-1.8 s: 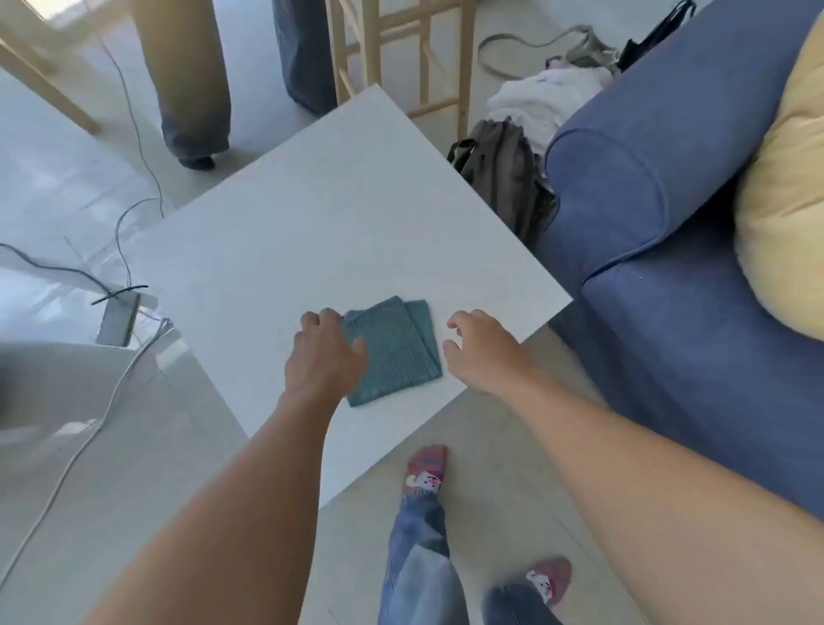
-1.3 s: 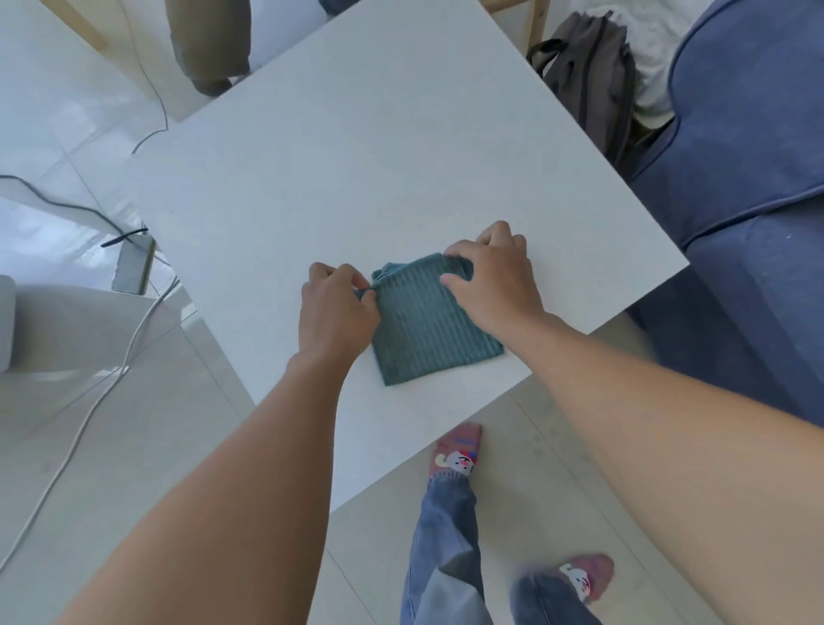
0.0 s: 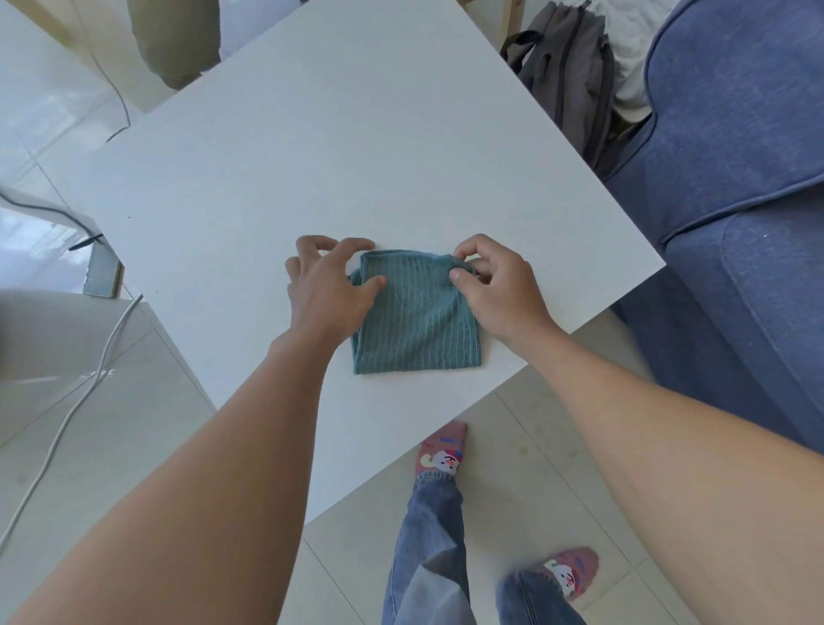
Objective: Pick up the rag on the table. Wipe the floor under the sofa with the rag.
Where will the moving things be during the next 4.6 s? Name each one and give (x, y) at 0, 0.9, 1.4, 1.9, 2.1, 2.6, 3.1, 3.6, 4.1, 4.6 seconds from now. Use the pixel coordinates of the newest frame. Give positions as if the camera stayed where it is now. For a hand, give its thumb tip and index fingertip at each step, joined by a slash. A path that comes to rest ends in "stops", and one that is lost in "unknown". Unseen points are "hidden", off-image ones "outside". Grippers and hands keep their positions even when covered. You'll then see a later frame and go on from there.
teal folded rag: (416, 313) (413, 315) (452, 319) (623, 376) (652, 422) (639, 424) (647, 422) (643, 455) (690, 468) (652, 473)
left hand: (382, 273)/(374, 243) (371, 277)/(336, 284) (413, 284)/(400, 292) (614, 375)/(614, 331) (631, 424)/(641, 374) (621, 421)/(639, 394) (636, 419)/(645, 400) (623, 402)/(645, 381) stops
right hand: (458, 272)/(457, 271) (461, 269)/(471, 263) (501, 309)/(504, 306) (649, 390)/(651, 367) (682, 434)/(684, 412) (657, 439)/(663, 424) (660, 444)/(670, 430) (636, 450)/(660, 443) (687, 459)/(714, 464) (646, 465)/(672, 461)

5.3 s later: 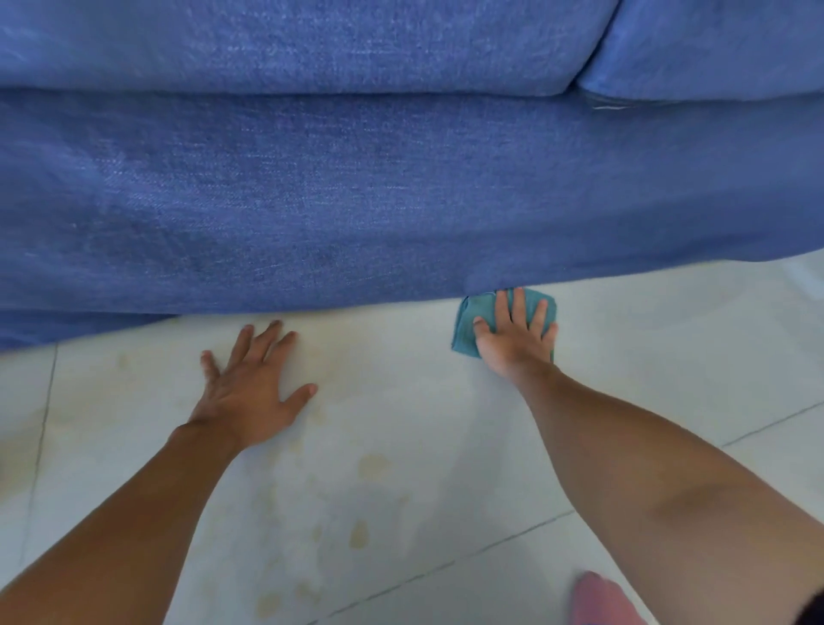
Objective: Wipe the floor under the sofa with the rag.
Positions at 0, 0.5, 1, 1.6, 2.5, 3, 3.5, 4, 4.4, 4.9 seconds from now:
teal folded rag: (503, 323) (423, 344) (434, 546) (407, 435) (292, 358) (105, 396) (95, 462) (115, 456) (211, 397) (367, 490)
left hand: (312, 380)/(289, 328) (285, 406)/(287, 341) (249, 500)/(265, 377) (175, 537)/(214, 381) (109, 573)/(101, 424) outside/(15, 531) outside outside/(20, 532) outside/(88, 483) outside/(96, 484)
right hand: (480, 319)/(503, 291) (395, 344)/(408, 303) (386, 553)/(424, 507) (376, 453)/(404, 397) (260, 371)/(264, 314) (60, 425)/(41, 368) (39, 509)/(15, 443) (69, 497)/(57, 426) (188, 420)/(181, 361) (337, 523)/(362, 452)

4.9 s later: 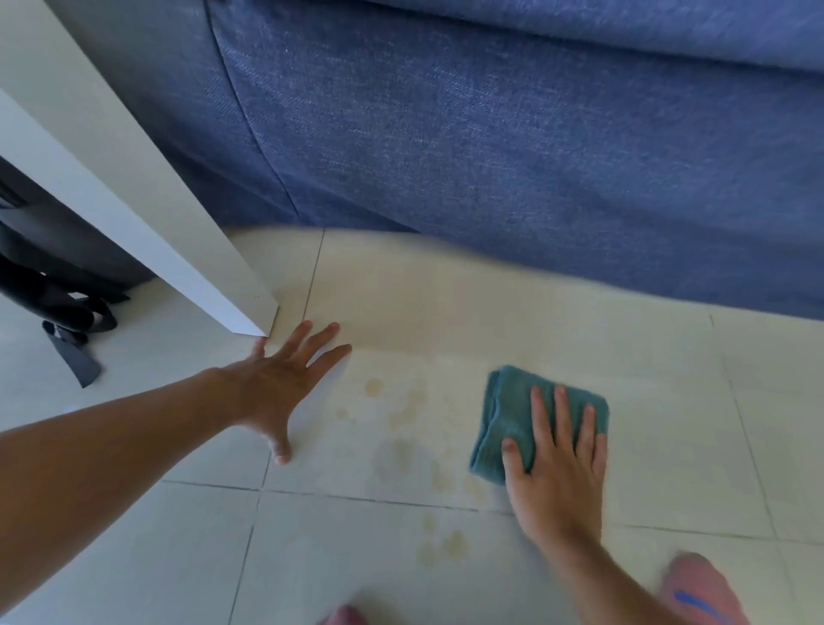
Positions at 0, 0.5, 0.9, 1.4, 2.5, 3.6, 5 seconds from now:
teal folded rag: (538, 429) (448, 520) (348, 496) (376, 509) (374, 402) (330, 483) (403, 368)
left hand: (285, 466)/(346, 341) (268, 462)/(344, 347) (262, 461)/(320, 342) (285, 446)/(326, 342) (251, 488)/(281, 350) (271, 481)/(297, 358) (310, 420)/(335, 313)
right hand: (509, 444)/(536, 398) (397, 555)/(438, 480) (301, 537)/(328, 452) (346, 558)/(351, 467) (337, 427)/(361, 361) (294, 526)/(291, 448) (368, 386)/(379, 331)

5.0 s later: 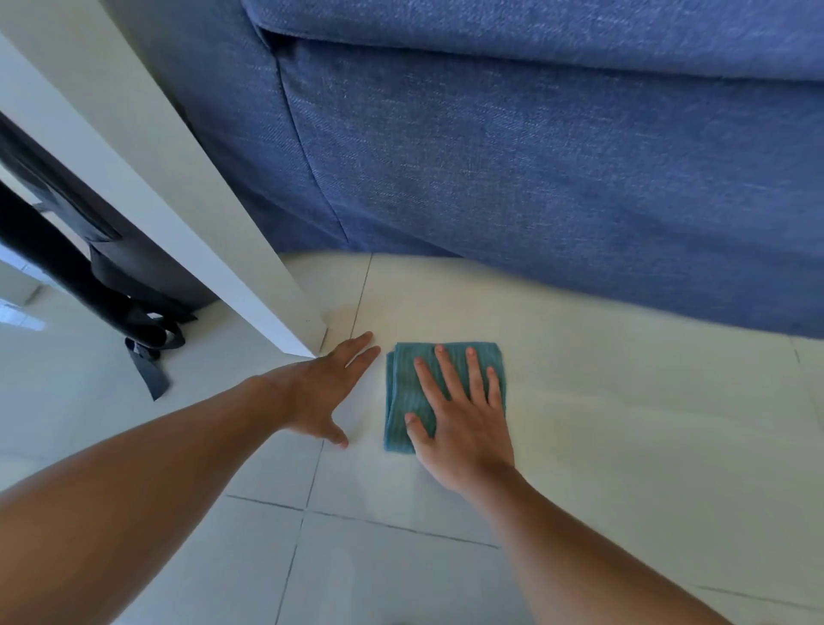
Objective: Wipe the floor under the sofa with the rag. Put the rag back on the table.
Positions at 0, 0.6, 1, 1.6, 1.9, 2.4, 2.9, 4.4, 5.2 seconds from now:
teal folded rag: (445, 396) (442, 335) (574, 400) (554, 360) (418, 307) (412, 318) (515, 424) (503, 373) hidden
left hand: (353, 444)/(380, 337) (359, 439)/(379, 332) (386, 428)/(416, 321) (380, 428)/(398, 353) (358, 465)/(373, 374) (361, 467)/(371, 373) (446, 403)/(444, 349) (477, 367)/(482, 336) unknown
right hand: (411, 412)/(423, 356) (412, 342)/(425, 297) (542, 404)/(563, 360) (523, 368)/(534, 322) (396, 321)/(388, 279) (388, 333)/(382, 290) (485, 429)/(491, 376) (530, 365)/(519, 349) unknown

